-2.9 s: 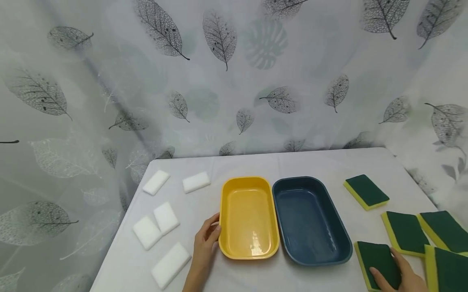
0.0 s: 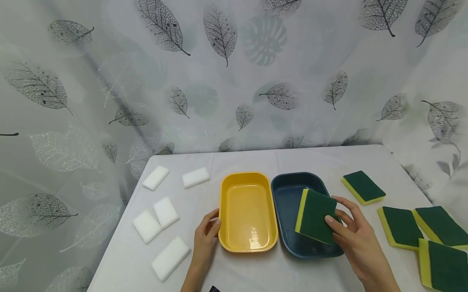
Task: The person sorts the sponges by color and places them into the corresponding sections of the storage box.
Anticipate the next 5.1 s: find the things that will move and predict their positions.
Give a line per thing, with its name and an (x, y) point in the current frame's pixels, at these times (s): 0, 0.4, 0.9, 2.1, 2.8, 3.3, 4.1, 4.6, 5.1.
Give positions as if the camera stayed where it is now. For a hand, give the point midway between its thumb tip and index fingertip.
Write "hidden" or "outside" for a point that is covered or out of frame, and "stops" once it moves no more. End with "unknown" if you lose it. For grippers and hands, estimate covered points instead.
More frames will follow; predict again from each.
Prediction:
green and yellow sponge: (317, 217) (297, 214) (272, 206) (249, 207) (242, 215) (237, 219) stops
right hand: (333, 206) (311, 201) (285, 195) (260, 198) (251, 206) (248, 212) (247, 212) (252, 210) (263, 203)

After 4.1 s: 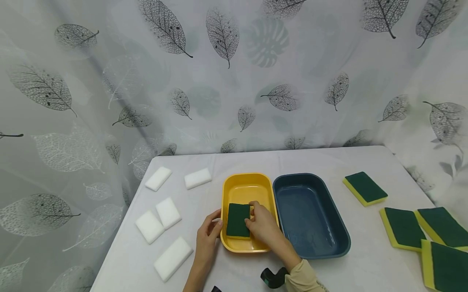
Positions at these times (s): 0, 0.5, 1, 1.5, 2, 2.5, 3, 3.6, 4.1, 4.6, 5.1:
right hand: (249, 213) (254, 210) (264, 203) (284, 193) (308, 185) (329, 178) (347, 170) (368, 171) (371, 181) (369, 187) (372, 185)

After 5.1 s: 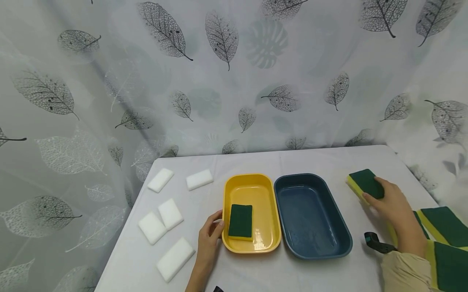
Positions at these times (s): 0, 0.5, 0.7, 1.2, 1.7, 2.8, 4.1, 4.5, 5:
green and yellow sponge: (367, 185) (370, 181) (370, 177) (354, 173) (327, 176) (284, 187) (251, 202) (247, 208) (252, 208)
right hand: (374, 184) (376, 179) (376, 176) (360, 173) (332, 176) (288, 186) (255, 201) (250, 206) (252, 206)

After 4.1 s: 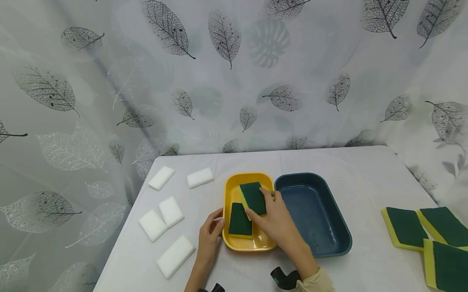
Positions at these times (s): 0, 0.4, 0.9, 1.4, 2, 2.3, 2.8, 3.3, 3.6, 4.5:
green and yellow sponge: (252, 200) (248, 206) (253, 206) (257, 209) (261, 206) (259, 208) (260, 198) (261, 204) (261, 210) (261, 215)
right hand: (255, 199) (251, 204) (253, 204) (253, 207) (256, 206) (255, 207) (255, 199) (257, 206) (256, 211) (254, 217)

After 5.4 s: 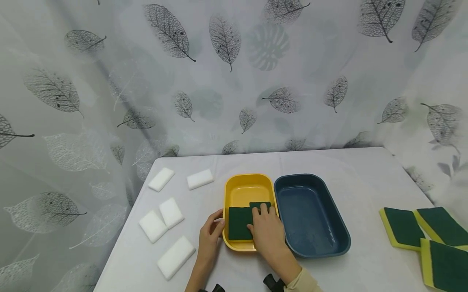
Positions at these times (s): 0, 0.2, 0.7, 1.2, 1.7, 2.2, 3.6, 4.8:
right hand: (253, 221) (253, 221) (254, 224) (256, 226) (256, 229) (273, 221) (388, 189) (395, 211)

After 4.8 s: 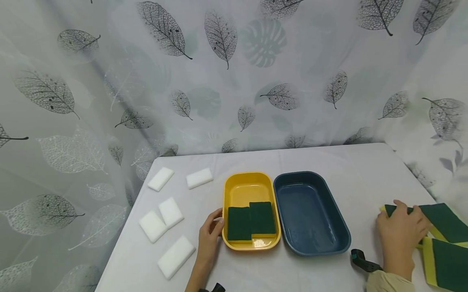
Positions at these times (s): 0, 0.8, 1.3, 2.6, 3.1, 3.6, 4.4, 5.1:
green and yellow sponge: (402, 222) (388, 217) (380, 211) (359, 197) (332, 189) (302, 182) (256, 179) (245, 188)
green and yellow sponge: (448, 264) (440, 261) (434, 260) stops
right hand: (396, 208) (382, 203) (381, 200) (362, 184) (332, 174) (296, 168) (251, 177) (238, 188)

